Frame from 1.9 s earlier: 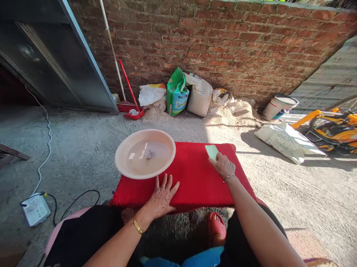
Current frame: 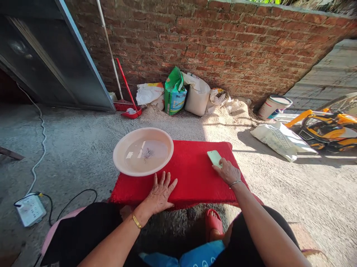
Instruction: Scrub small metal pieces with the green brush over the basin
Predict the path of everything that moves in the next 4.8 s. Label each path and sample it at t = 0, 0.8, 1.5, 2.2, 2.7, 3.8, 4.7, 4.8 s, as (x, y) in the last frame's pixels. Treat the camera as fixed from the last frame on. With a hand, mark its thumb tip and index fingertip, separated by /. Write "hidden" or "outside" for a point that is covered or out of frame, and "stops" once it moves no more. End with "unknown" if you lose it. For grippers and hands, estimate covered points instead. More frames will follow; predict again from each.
light green scrub brush: (215, 159) (214, 149) (224, 148) (222, 150) (193, 149) (224, 164) (205, 162) (208, 162)
right hand: (216, 164)/(222, 163) (211, 155)/(216, 154) (218, 150)/(224, 151) (216, 152)/(222, 152) (192, 153)/(196, 151) (222, 170)/(227, 168) (205, 169)/(210, 165) (207, 168)/(212, 165)

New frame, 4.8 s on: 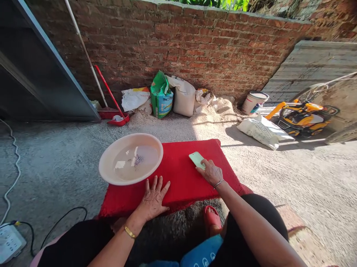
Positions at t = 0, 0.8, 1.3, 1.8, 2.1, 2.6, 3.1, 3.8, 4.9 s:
light green scrub brush: (197, 161) (217, 157) (215, 158) (190, 163) (201, 158) (207, 162) (239, 167) (199, 172) (229, 169)
right hand: (198, 167)/(202, 163) (215, 161)/(220, 160) (212, 162)/(218, 161) (192, 169)/(195, 165) (201, 163)/(206, 161) (207, 168)/(212, 165) (236, 171)/(242, 171) (202, 180)/(206, 175) (225, 174)/(230, 174)

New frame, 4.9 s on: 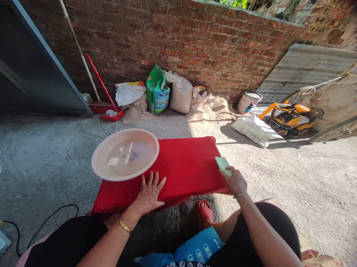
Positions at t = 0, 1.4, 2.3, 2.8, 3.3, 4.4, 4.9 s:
light green scrub brush: (223, 165) (235, 174) (194, 180) (225, 171) (219, 170) (205, 162) (218, 161)
right hand: (220, 170)/(225, 170) (229, 177)/(235, 178) (196, 190)/(200, 185) (222, 177)/(227, 176) (215, 175)/(220, 174) (204, 169)/(208, 167) (214, 164)/(219, 165)

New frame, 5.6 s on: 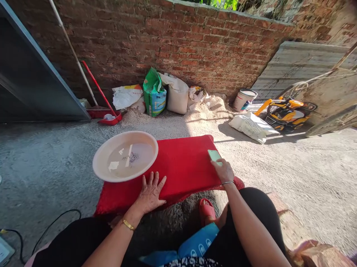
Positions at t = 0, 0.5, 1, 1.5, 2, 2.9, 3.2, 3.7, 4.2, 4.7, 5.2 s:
light green scrub brush: (215, 158) (185, 161) (201, 160) (221, 163) (201, 166) (229, 176) (211, 176) (233, 175) (218, 181) (199, 190) (213, 185)
right hand: (211, 161)/(215, 161) (186, 168)/(189, 165) (200, 166)/(204, 164) (217, 167)/(221, 166) (202, 173)/(205, 170) (225, 180)/(229, 181) (211, 184)/(215, 182) (228, 178)/(233, 179) (218, 189)/(221, 187) (203, 202)/(206, 196) (214, 196)/(218, 192)

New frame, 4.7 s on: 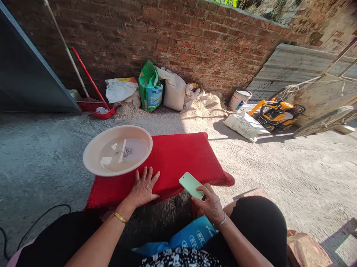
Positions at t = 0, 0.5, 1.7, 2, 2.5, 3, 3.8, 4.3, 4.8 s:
light green scrub brush: (192, 185) (205, 181) (221, 182) (201, 188) (201, 181) (223, 176) (200, 167) (187, 161) (184, 161)
right hand: (195, 196)/(198, 191) (206, 190)/(210, 187) (219, 189)/(224, 188) (204, 198)/(207, 194) (202, 191)/(205, 188) (219, 181)/(224, 182) unknown

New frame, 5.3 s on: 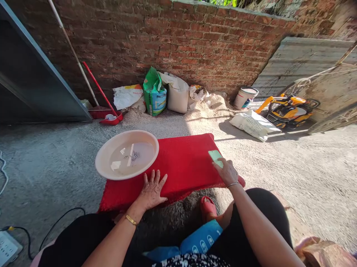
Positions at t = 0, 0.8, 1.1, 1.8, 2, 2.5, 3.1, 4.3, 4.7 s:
light green scrub brush: (216, 159) (201, 166) (217, 165) (218, 161) (205, 158) (208, 156) (190, 157) (181, 163) (197, 156)
right hand: (214, 163)/(218, 160) (202, 173)/(204, 167) (216, 170)/(219, 167) (215, 166)/(219, 164) (205, 165)/(208, 160) (206, 162)/(210, 157) (192, 164)/(195, 158) (183, 169)/(185, 166) (195, 162)/(199, 160)

